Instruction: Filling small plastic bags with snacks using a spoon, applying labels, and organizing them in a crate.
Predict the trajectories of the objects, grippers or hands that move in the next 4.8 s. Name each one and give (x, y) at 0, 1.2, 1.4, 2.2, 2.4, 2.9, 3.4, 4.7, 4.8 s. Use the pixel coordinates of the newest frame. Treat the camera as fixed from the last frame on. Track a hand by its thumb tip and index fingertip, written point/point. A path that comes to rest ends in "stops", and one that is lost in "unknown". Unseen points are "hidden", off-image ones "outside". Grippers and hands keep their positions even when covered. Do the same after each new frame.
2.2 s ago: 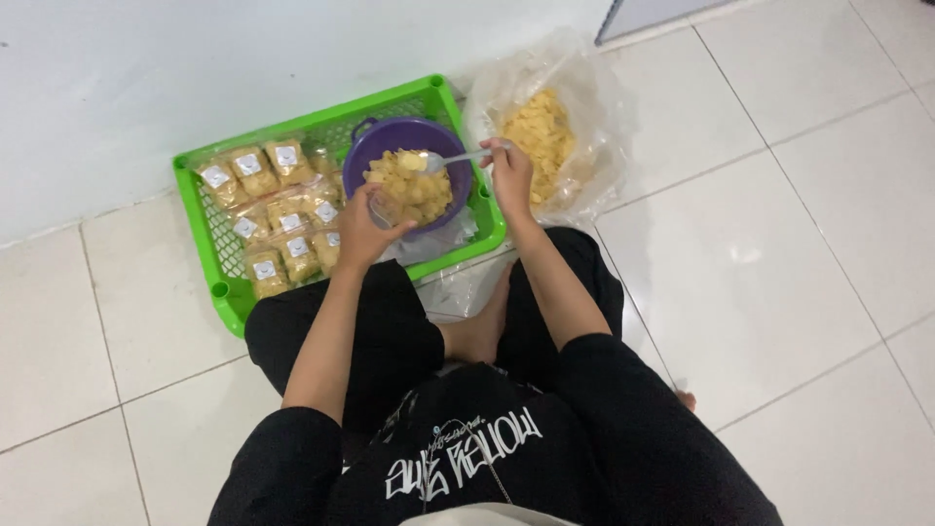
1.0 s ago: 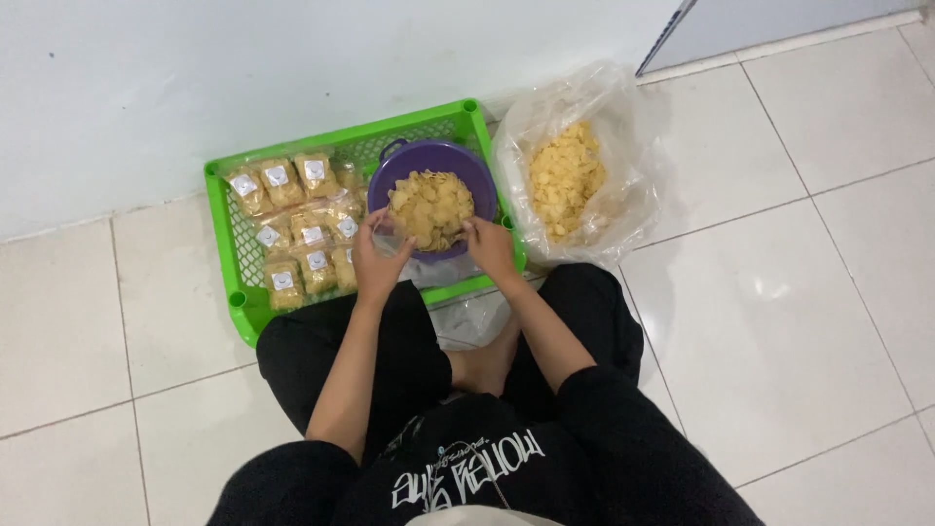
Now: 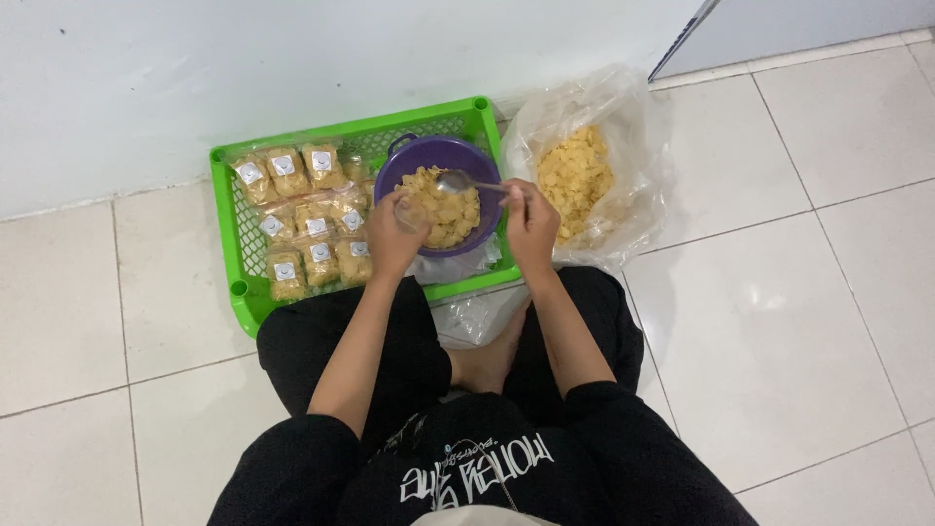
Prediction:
metal spoon: (479, 186) (489, 204) (469, 200) (469, 230) (479, 212) (483, 209) (472, 231) (477, 196) (479, 206)
small clear plastic bag: (411, 215) (416, 233) (420, 224) (394, 232) (405, 235) (407, 218) (397, 228) (407, 232) (403, 238)
left hand: (430, 224)/(406, 193) (435, 239)/(413, 210) (437, 233)/(415, 203) (419, 232)/(394, 205) (424, 241)/(399, 214) (424, 222)/(402, 194) (418, 229)/(398, 203) (426, 236)/(403, 214) (423, 245)/(395, 220)
right hand: (516, 186)/(502, 184) (536, 194)/(519, 195) (511, 197)/(493, 195) (510, 217)/(495, 220) (524, 204)/(507, 203) (485, 205)/(489, 210) (510, 220)/(493, 225) (518, 191)/(501, 191) (493, 198)/(493, 208)

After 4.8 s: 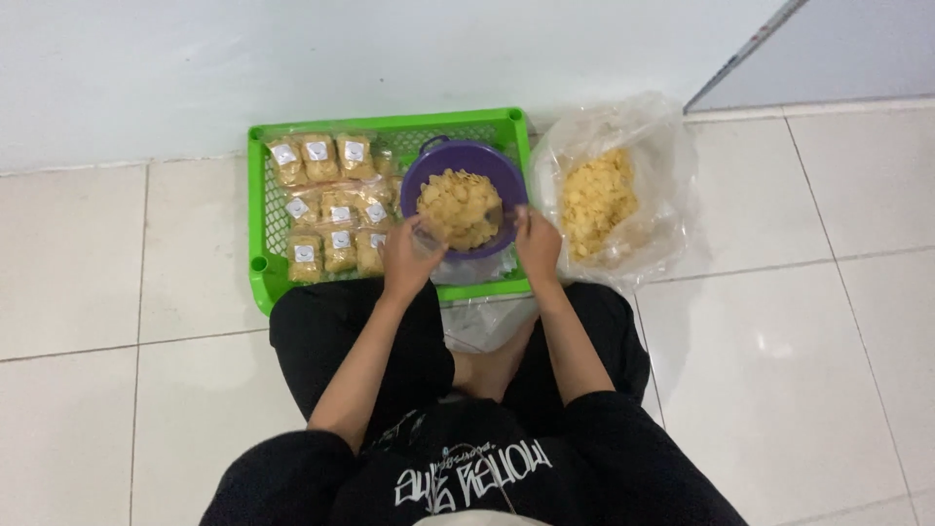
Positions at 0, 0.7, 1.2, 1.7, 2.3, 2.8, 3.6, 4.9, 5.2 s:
metal spoon: (504, 215) (492, 228) (515, 190) (486, 233) (512, 210) (506, 221) (509, 212) (517, 218) (516, 211)
small clear plastic bag: (427, 237) (423, 224) (449, 212) (421, 229) (434, 231) (424, 228) (438, 229) (429, 229) (443, 229)
left hand: (445, 246)/(420, 219) (443, 232)/(424, 203) (466, 224)/(451, 189) (440, 234)/(418, 204) (446, 241)/(431, 209) (441, 237)/(422, 203) (450, 239)/(434, 209) (443, 236)/(428, 206) (460, 241)/(442, 207)
right hand: (519, 209)/(518, 219) (532, 220)/(517, 221) (565, 181)/(545, 182) (505, 215)/(502, 238) (557, 206)/(540, 206) (514, 218)/(514, 221) (556, 212)/(537, 209) (554, 222)/(540, 219) (561, 216)/(545, 210)

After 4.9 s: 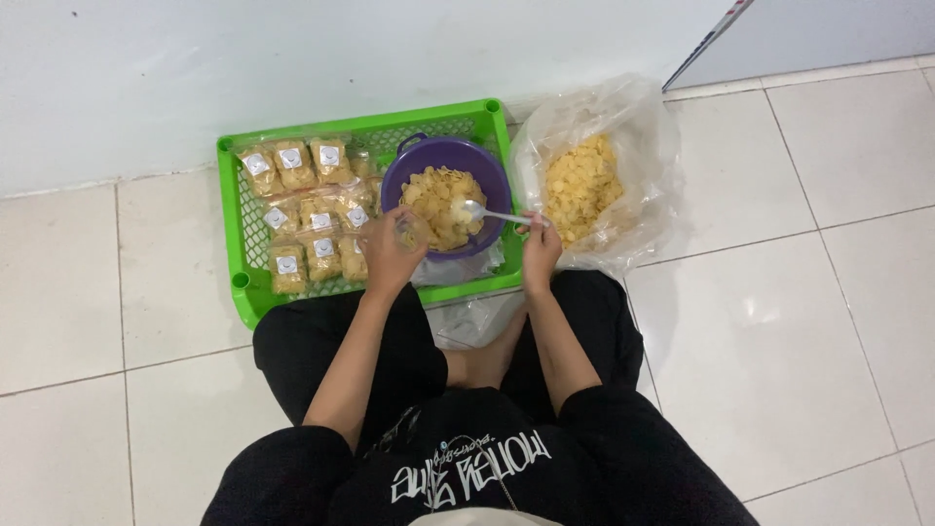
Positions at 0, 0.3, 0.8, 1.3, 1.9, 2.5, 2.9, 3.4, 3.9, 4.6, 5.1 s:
metal spoon: (500, 215) (498, 209) (480, 226) (483, 233) (482, 197) (478, 235) (477, 240) (476, 208) (491, 224) (481, 236) (493, 213)
right hand: (537, 216)/(523, 214) (544, 210)/(527, 205) (491, 219)/(488, 223) (520, 226)/(505, 228) (524, 198)/(506, 196) (499, 228)/(487, 231) (513, 228)/(497, 231) (526, 199)/(505, 201) (509, 222)/(504, 221) (513, 221)/(501, 229) (540, 207)/(521, 208)

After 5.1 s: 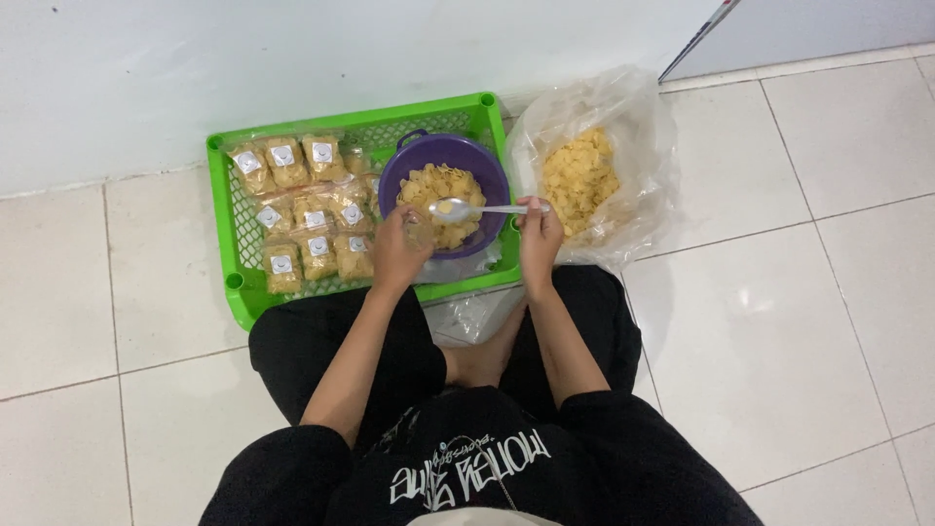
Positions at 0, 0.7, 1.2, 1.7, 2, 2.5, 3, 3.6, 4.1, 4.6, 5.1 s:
metal spoon: (488, 209) (564, 209) (575, 206) (531, 191) (609, 213) (577, 227) (587, 208) (570, 175) (568, 229) (594, 205) (525, 181)
small clear plastic bag: (416, 229) (399, 240) (398, 240) (404, 242) stops
right hand: (536, 202)/(516, 203) (572, 212)/(571, 208) (602, 216)/(599, 214) (570, 195)/(558, 193) (633, 202)/(630, 207) (585, 212)/(580, 226) (620, 200)/(609, 206) (606, 176)/(589, 176) (564, 224)/(560, 220) (618, 208)/(611, 204) (555, 195)/(549, 183)

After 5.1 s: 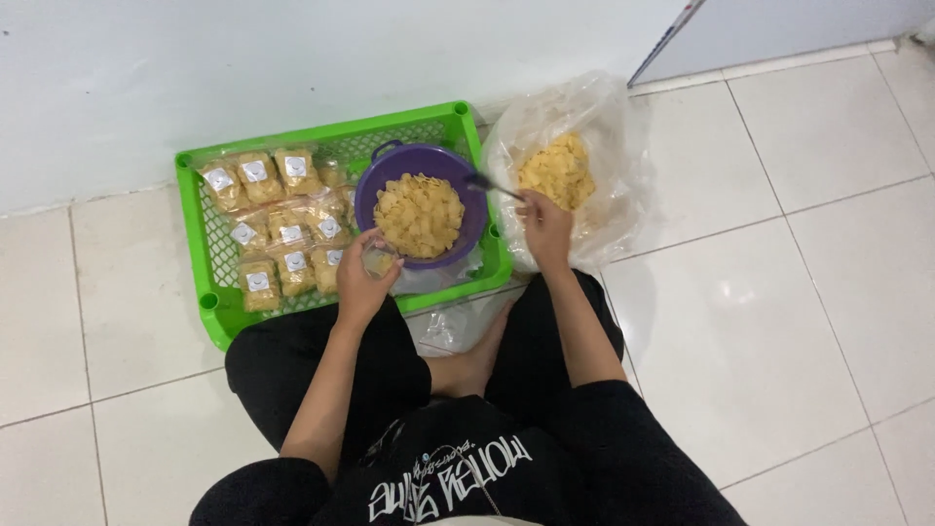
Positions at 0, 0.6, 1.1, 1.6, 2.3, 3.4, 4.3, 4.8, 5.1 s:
metal spoon: (500, 188) (536, 220) (569, 202) (559, 189) (575, 230) (460, 236) (475, 200) (456, 237) (470, 213)
small clear plastic bag: (378, 259) (374, 260) (381, 258) (373, 260) (375, 261) (373, 257) (389, 230) (376, 240) (377, 232)
left hand: (400, 260)/(376, 228) (395, 262)/(371, 231) (402, 259)/(378, 229) (395, 261)/(370, 231) (396, 263)/(370, 231) (395, 258)/(369, 225) (403, 234)/(382, 202) (395, 247)/(369, 211) (397, 236)/(371, 201)
right hand: (530, 202)/(523, 190) (541, 220)/(540, 214) (602, 209)/(597, 199) (587, 211)/(584, 195) (588, 232)/(584, 223) (483, 226)/(486, 215) (510, 192)/(506, 182) (472, 225)/(479, 214) (504, 209)/(508, 194)

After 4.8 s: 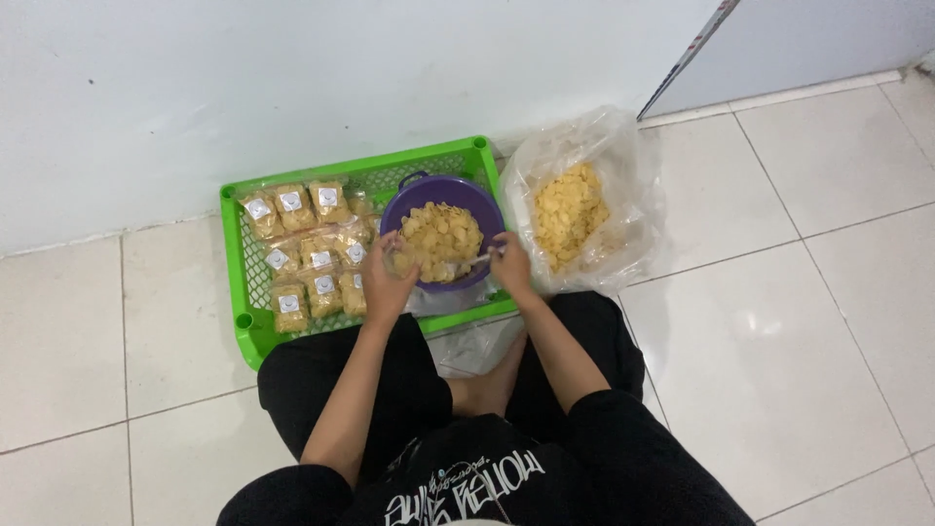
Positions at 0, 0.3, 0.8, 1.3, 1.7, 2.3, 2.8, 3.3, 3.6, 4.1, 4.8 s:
metal spoon: (475, 260) (488, 235) (485, 209) (473, 260) (491, 224) (487, 247) (484, 247) (474, 216) (489, 230) (480, 253) (482, 229)
small clear plastic bag: (400, 260) (402, 253) (411, 247) (387, 265) (410, 260) (404, 252) (389, 256) (425, 237) (407, 244) (388, 253) (423, 244)
left hand: (418, 266)/(394, 233) (420, 256)/(397, 223) (430, 248)/(405, 220) (408, 264)/(383, 236) (425, 260)/(403, 233) (422, 253)/(398, 226) (412, 259)/(387, 228) (439, 246)/(417, 215) (423, 251)/(401, 220) (408, 255)/(385, 227) (438, 246)/(418, 219)
right hand: (490, 248)/(496, 238) (520, 231)/(524, 217) (511, 211)/(513, 197) (493, 247)/(493, 241) (523, 216)/(522, 203) (499, 240)/(504, 230) (508, 243)/(511, 228) (508, 208)/(508, 190) (510, 224)/(511, 206) (502, 242)/(504, 233) (514, 217)/(513, 200)

